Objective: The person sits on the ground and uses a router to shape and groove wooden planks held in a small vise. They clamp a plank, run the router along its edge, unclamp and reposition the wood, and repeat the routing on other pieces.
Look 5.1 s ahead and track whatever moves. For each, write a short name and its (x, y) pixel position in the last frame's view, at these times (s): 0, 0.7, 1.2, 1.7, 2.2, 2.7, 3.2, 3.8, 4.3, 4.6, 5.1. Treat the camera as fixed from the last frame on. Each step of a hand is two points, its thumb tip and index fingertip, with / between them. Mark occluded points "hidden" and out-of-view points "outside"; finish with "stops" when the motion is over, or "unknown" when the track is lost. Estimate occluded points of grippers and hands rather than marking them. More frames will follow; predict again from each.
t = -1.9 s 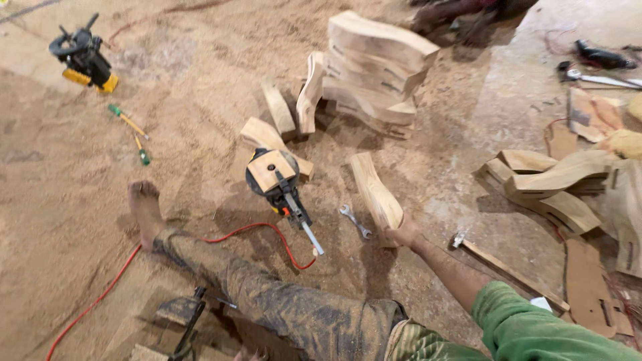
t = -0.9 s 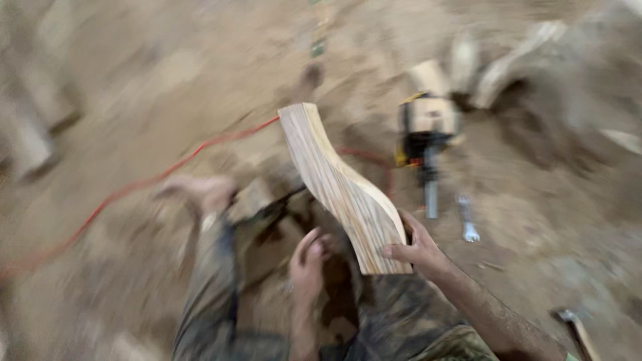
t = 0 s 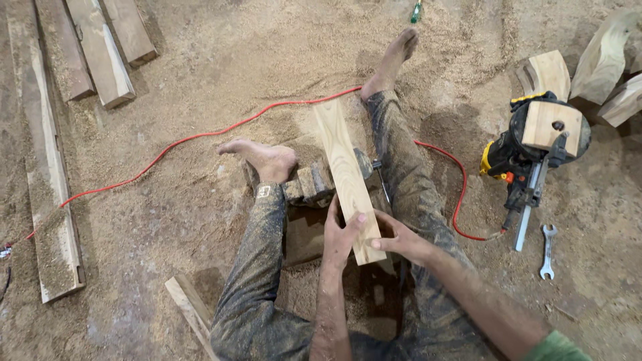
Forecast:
curved wooden plank: (348, 180) (339, 170) (332, 167) (333, 170) (333, 171) (331, 171) (331, 172) (341, 167) stops
metal vise handle: (382, 183) (382, 183) (375, 181) (373, 184) (385, 175) (372, 157) hidden hidden (376, 171) (379, 175) (385, 189)
left hand: (362, 215)/(338, 196) (358, 210)/(340, 202) (346, 209)/(342, 203) (348, 213)/(340, 207) (349, 215)/(340, 209) (346, 217)/(336, 212) (350, 218)/(333, 214) (364, 214)/(339, 203) stops
right hand: (374, 244)/(373, 212) (366, 225)/(363, 200) (369, 193)/(385, 181) (374, 200)/(371, 198) (377, 180)/(374, 171) (367, 149)/(371, 150) (356, 146)/(357, 138) (357, 150)/(358, 154) (379, 166)/(372, 173) (381, 181)/(380, 176) (381, 176)/(380, 177)

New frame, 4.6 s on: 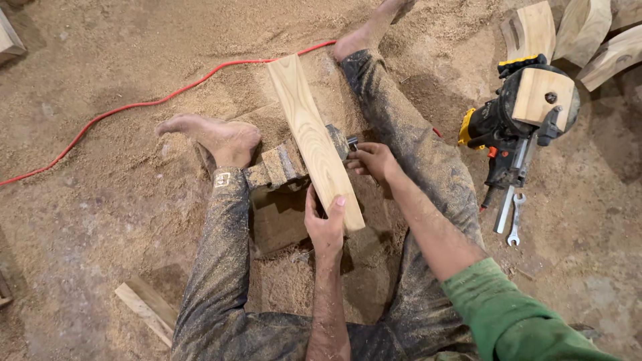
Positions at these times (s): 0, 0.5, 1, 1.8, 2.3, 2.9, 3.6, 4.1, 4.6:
curved wooden plank: (315, 145) (315, 147) (323, 162) (322, 155) (321, 159) (323, 152) (327, 154) (323, 154) (321, 147)
metal vise handle: (355, 150) (362, 166) (360, 167) (354, 153) (368, 156) (366, 158) (365, 129) (355, 120) (356, 136)
left hand: (340, 199)/(315, 183) (339, 201)/(316, 189) (306, 60)/(286, 61) (296, 60)/(291, 67) (293, 59)/(289, 65) (294, 54)/(290, 71) (301, 59)/(295, 71) (304, 54)/(294, 63) (281, 179)/(249, 156)
right hand: (357, 155)/(355, 150) (357, 151)/(356, 151) (356, 152)/(357, 153) (356, 147)/(352, 150) (368, 138)/(362, 146) (369, 146)/(366, 168) (348, 107)/(358, 132) (332, 110)/(340, 111) (526, 181)/(535, 167)

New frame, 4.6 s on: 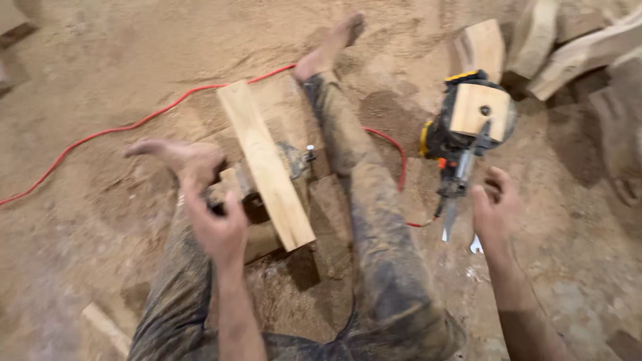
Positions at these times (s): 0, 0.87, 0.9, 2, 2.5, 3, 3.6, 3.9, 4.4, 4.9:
yellow and black router: (465, 128) (463, 129) (463, 131) (304, 230) (301, 220) (296, 224) (313, 238) (310, 251) (316, 270) (314, 277)
left hand: (230, 194)/(196, 174) (232, 222)/(201, 205) (230, 221)/(198, 203) (234, 247)/(232, 239) (230, 239)/(228, 231) (228, 243)/(228, 236) (239, 255)/(237, 247) (238, 253)/(241, 250) (242, 263)/(247, 260) (242, 268)/(246, 263)
right hand: (474, 188)/(482, 174) (446, 181)/(439, 181) (445, 185)/(438, 184) (368, 197)/(347, 179) (355, 212)/(348, 187) (351, 204)/(347, 187) (351, 199)/(358, 189) (353, 203)/(356, 194) (351, 221)/(358, 213) (349, 219)/(358, 216)

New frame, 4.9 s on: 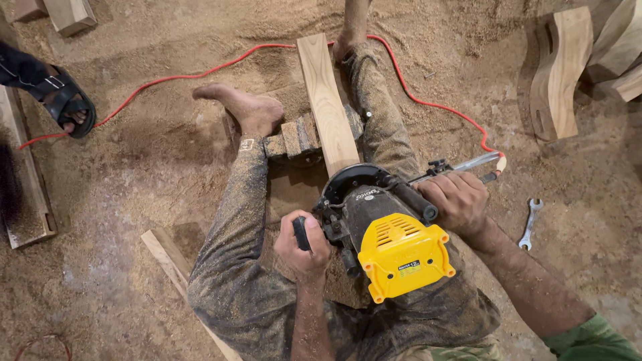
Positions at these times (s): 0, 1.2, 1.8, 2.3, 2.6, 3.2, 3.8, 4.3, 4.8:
yellow and black router: (383, 233) (383, 205) (378, 178) (375, 150) (367, 133) (359, 97) (347, 80) (344, 73) (338, 63)
left hand: (308, 216)/(310, 214) (301, 189)/(304, 188) (294, 162)/(297, 161) (289, 138)/(290, 138) (288, 123)/(287, 126) (280, 101)/(280, 103) (271, 87)/(199, 93) (271, 75)/(273, 91) (264, 64)/(258, 68)
right hand: (414, 188)/(423, 187) (409, 165)/(422, 165) (410, 143)/(420, 140) (409, 120)/(427, 130) (396, 118)/(417, 116) (397, 103)/(412, 100) (385, 89)/(398, 76) (388, 79)/(398, 71) (386, 70)/(401, 66)

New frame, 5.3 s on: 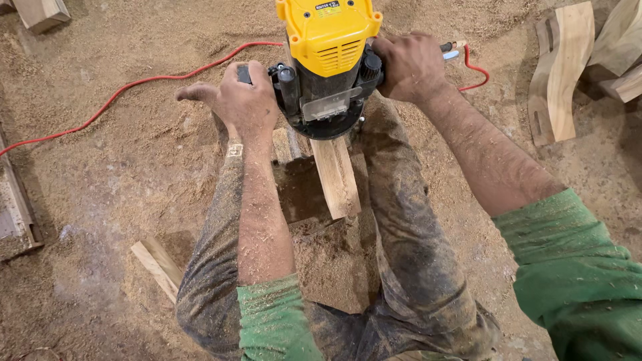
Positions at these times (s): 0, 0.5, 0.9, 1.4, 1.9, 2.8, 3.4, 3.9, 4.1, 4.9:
yellow and black router: (327, 60) (330, 59) (332, 56) (341, 51) (350, 54) (352, 70) (349, 65) (513, 99) (574, 130) outside
left hand: (249, 62)/(244, 66) (249, 60)/(248, 65) (250, 52)/(248, 54) (251, 43)/(248, 45) (254, 43)/(249, 39) (250, 56)/(252, 56) (249, 40)/(246, 29) (319, 25)/(314, 28) (349, 117)/(323, 98) (389, 239)/(332, 220)
right hand: (365, 75)/(387, 56) (369, 62)/(382, 48) (372, 58)/(389, 54) (380, 45)/(402, 51) (383, 47)/(410, 48) (392, 45)/(412, 49) (377, 39)/(393, 27) (487, 104)/(515, 90) (540, 154)/(590, 140) outside

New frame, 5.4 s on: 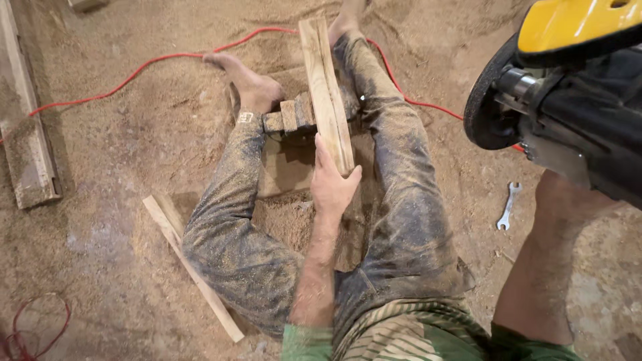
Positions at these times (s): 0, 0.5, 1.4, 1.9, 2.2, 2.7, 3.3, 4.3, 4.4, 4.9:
yellow and black router: (567, 105) (421, 165) (360, 153) (363, 184) (364, 198) (363, 193) (363, 175) (355, 131) (353, 126) (350, 105)
left hand: (354, 165)/(311, 135) (328, 142)/(313, 112) (290, 150)/(289, 148) (296, 173)/(298, 172) (294, 177)/(297, 177) (291, 170)/(295, 172) (288, 152)/(289, 152) (279, 107)/(282, 111) (279, 102)/(281, 107) (276, 88)/(276, 91)
right hand: (554, 138)/(620, 129) (427, 157)/(444, 132) (401, 160)/(398, 129) (397, 159)/(406, 153) (397, 162)/(401, 158) (392, 159)/(401, 154) (394, 146)/(402, 142) (395, 117)/(404, 115) (394, 118)/(405, 112) (397, 123)/(397, 94)

